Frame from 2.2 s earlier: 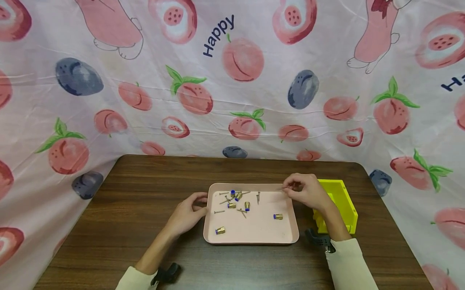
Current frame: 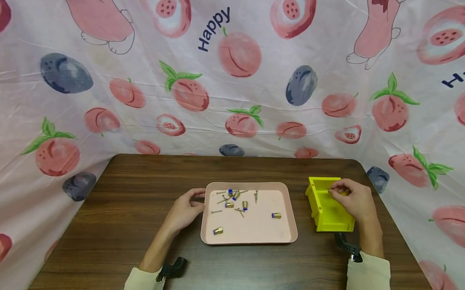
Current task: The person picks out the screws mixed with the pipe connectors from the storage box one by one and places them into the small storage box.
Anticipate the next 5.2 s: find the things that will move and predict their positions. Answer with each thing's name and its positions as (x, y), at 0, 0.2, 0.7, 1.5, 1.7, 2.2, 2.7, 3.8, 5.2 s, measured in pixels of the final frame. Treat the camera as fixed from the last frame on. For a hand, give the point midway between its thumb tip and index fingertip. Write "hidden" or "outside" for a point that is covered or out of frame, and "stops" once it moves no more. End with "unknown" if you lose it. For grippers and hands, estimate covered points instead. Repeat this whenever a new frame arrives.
metal screw: (328, 190) (327, 193) (331, 216) stops
right hand: (322, 189) (322, 190) (322, 181) (300, 175) (289, 175) (264, 181) (247, 180) (230, 205) (233, 211)

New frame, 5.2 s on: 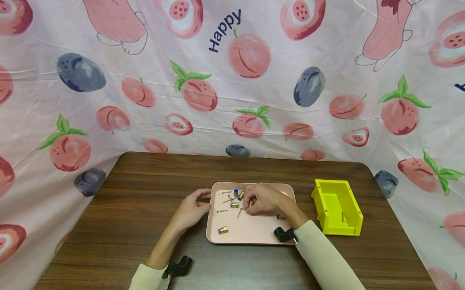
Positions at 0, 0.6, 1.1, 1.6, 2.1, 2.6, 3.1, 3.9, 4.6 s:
metal screw: (246, 209) (246, 208) (250, 202) (259, 196) (268, 190) (278, 189) (293, 185) (322, 185) (338, 190)
right hand: (238, 210) (238, 208) (244, 202) (253, 196) (262, 191) (271, 190) (287, 186) (314, 185) (330, 186)

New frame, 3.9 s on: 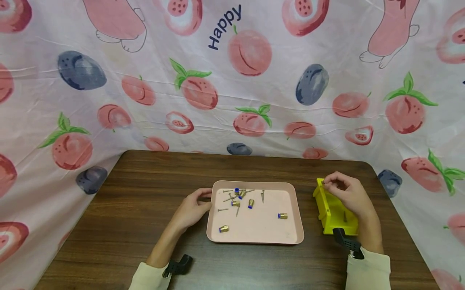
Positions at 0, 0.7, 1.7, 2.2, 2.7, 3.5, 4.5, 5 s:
metal screw: (323, 184) (340, 189) (341, 191) hidden hidden hidden (329, 201) (329, 201)
right hand: (316, 184) (332, 185) (334, 186) (330, 185) (314, 184) (283, 185) (250, 181) (254, 185)

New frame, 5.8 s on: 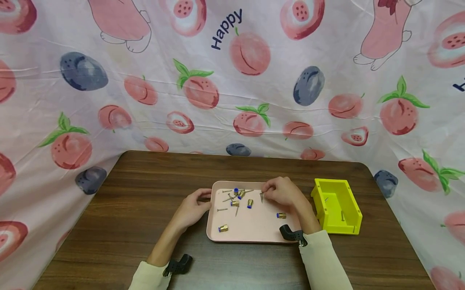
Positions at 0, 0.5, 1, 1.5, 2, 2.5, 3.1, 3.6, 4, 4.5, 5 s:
metal screw: (262, 198) (260, 198) (260, 202) (257, 204) (260, 201) (264, 194) (270, 190) (282, 185) (295, 183) (320, 182) (335, 185)
right hand: (255, 193) (252, 198) (252, 201) (252, 200) (254, 201) (256, 194) (263, 191) (275, 186) (289, 184) (313, 182) (328, 186)

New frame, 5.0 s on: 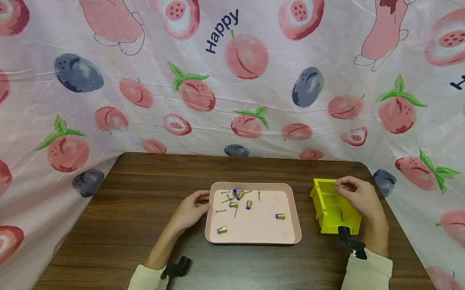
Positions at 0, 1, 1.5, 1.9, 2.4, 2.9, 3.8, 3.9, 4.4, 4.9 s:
metal screw: (333, 185) (333, 191) hidden hidden hidden hidden (324, 193) stops
right hand: (326, 186) (325, 188) (326, 184) (317, 179) (297, 177) (282, 179) (260, 182) (259, 181) (255, 184) (251, 195)

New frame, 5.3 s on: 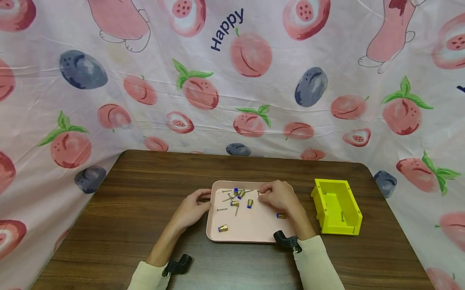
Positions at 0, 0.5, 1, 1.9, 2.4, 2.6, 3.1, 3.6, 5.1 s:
metal screw: (259, 196) (256, 196) (253, 198) (251, 202) (251, 201) (251, 201) (252, 197) (257, 194) (289, 186)
right hand: (251, 195) (246, 196) (244, 201) (247, 202) (248, 202) (248, 201) (249, 197) (252, 196) (285, 189)

